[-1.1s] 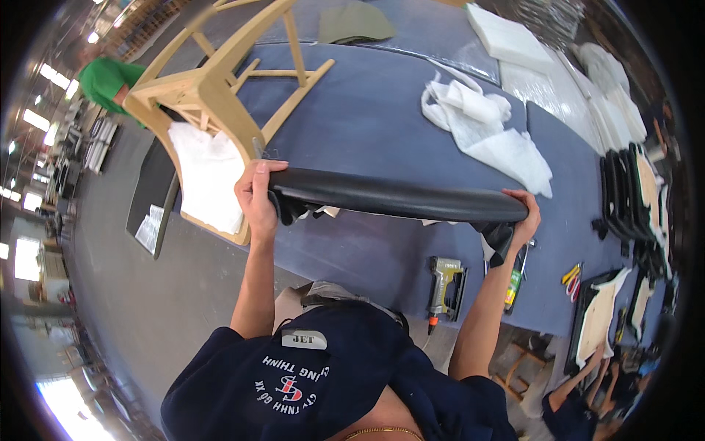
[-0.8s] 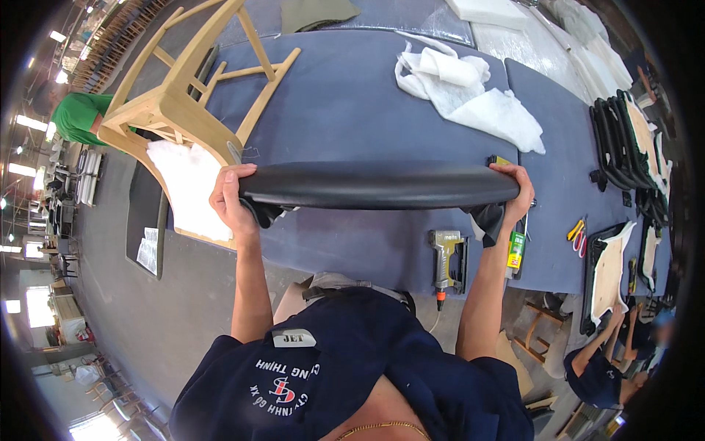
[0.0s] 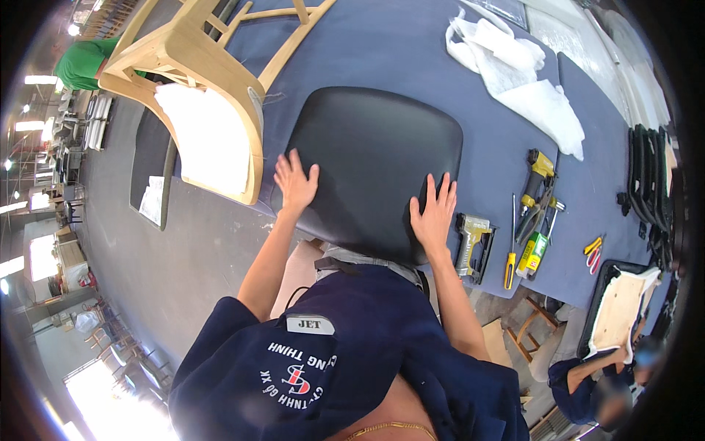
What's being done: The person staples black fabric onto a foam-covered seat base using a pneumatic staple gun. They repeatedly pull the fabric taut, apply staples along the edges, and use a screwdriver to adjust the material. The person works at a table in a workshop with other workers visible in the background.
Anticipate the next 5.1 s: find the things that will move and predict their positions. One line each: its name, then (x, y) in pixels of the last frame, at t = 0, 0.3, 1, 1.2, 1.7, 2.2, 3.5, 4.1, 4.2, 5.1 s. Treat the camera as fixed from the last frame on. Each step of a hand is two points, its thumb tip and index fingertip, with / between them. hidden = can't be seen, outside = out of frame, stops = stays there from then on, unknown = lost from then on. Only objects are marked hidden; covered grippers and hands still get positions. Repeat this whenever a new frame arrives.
black upholstered seat cushion: (372, 171) (374, 174) (372, 164) (367, 165) (415, 186) (512, 300) (649, 228) (673, 206) stops
left hand: (316, 167)/(291, 149) (329, 146)/(308, 128) (317, 137)/(301, 123) (304, 119)/(302, 126) (329, 141)/(331, 135) (573, 301)/(565, 288) unknown
right hand: (416, 199)/(431, 176) (419, 184)/(432, 163) (429, 193)/(451, 185) (426, 226)/(437, 231) (468, 309)/(475, 297) (482, 392)/(481, 376) unknown

